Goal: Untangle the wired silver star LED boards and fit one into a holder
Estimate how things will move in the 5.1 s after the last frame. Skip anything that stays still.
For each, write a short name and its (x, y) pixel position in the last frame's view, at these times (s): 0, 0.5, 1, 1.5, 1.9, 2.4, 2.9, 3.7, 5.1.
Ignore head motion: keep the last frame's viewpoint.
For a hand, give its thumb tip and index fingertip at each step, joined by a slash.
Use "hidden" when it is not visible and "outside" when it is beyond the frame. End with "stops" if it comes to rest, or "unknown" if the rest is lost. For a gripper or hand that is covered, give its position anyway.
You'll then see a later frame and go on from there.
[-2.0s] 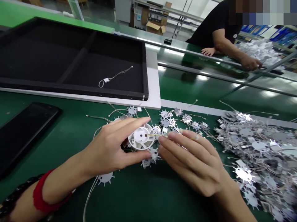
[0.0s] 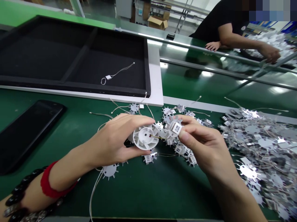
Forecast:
left hand: (151, 150)/(153, 123) (152, 148)/(156, 125) (150, 150)/(157, 132) (153, 152)/(159, 137) (157, 160)/(159, 130) (157, 154)/(162, 133) (157, 154)/(157, 114) (157, 162)/(159, 114) unknown
right hand: (175, 133)/(174, 138) (160, 145)/(162, 153) (159, 150)/(165, 156) (157, 145)/(169, 156) (166, 143)/(165, 151) (165, 142)/(166, 153) (171, 147)/(175, 132) (158, 152)/(161, 128) (179, 66)/(181, 66)

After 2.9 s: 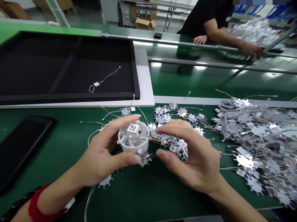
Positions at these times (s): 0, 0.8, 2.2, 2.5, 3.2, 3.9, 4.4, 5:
white round plastic holder: hidden hidden (168, 61) (168, 58) (169, 40) (169, 40) (169, 40) hidden
wired silver star LED board: hidden hidden (168, 59) (168, 56) (168, 38) (168, 38) (168, 38) hidden
wired silver star LED board: (174, 107) (174, 107) (174, 107) (174, 107) (174, 107) (174, 107) (165, 119) (140, 157)
left hand: (143, 158)/(140, 117) (147, 165)/(143, 117) unknown
right hand: (158, 149)/(158, 134) (147, 155)/(147, 131) (168, 64)/(170, 64) unknown

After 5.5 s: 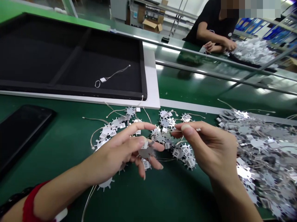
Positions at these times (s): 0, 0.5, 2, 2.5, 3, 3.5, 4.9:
wired silver star LED board: (147, 150) (145, 146) (147, 151) (146, 150) (145, 142) (145, 142) (147, 144)
left hand: (148, 135)/(157, 129) (147, 132)/(153, 124) (155, 146)/(152, 114) (153, 147)/(154, 119) (149, 137)/(145, 103) (150, 137)/(150, 116) (154, 145)/(151, 122)
right hand: (179, 127)/(174, 132) (173, 136)/(164, 131) (161, 146)/(157, 148) (158, 147)/(153, 148) (156, 144)/(150, 140) (153, 146)/(152, 154) (152, 143)/(152, 150)

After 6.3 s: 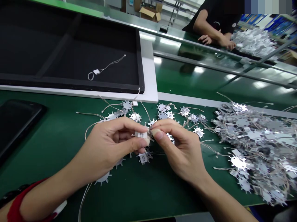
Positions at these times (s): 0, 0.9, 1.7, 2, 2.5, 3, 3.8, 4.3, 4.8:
left hand: (152, 143)/(149, 132) (148, 138)/(144, 129) (150, 145)/(147, 135) (149, 144)/(145, 134) (149, 140)/(147, 126) (150, 144)/(149, 133) (149, 135)/(149, 126) (149, 137)/(148, 133) (147, 134)/(146, 130)
right hand: (153, 132)/(150, 137) (156, 130)/(156, 138) (154, 130)/(162, 149) (155, 128)/(159, 141) (157, 139)/(150, 131) (152, 142)/(145, 145) (152, 139)/(149, 152) (149, 137)/(148, 154) (149, 142)/(152, 161)

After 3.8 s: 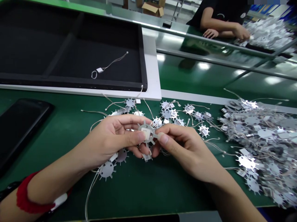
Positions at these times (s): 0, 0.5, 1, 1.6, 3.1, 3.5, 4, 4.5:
wired silver star LED board: (147, 134) (148, 134) (146, 134) (140, 124) (151, 141) (150, 142) (146, 134) (147, 134)
left hand: (152, 132)/(151, 124) (151, 134)/(151, 130) (149, 132)/(148, 128) (143, 122)/(140, 116) (153, 138)/(151, 128) (150, 139)/(148, 125) (148, 135)/(142, 122) (147, 140)/(141, 124)
right hand: (155, 136)/(152, 149) (151, 135)/(150, 152) (151, 139)/(155, 158) (153, 138)/(151, 147) (162, 140)/(160, 163) (154, 153)/(156, 166) (152, 139)/(149, 148) (150, 139)/(148, 138)

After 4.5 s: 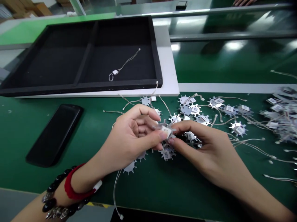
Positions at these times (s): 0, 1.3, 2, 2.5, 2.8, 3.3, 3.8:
wired silver star LED board: (166, 132) (164, 126) (169, 128) (165, 136) (167, 137) stops
left hand: (167, 139)/(159, 122) (162, 127)/(164, 118) (162, 131)/(166, 128) (164, 146)/(167, 153) (169, 149)/(173, 153) (165, 145)/(172, 153) (165, 145)/(169, 151)
right hand: (169, 138)/(168, 137) (168, 139)/(167, 128) (175, 136)/(172, 124) (182, 132)/(176, 135) (183, 132)/(177, 138) (180, 130)/(181, 138) (176, 129)/(185, 145)

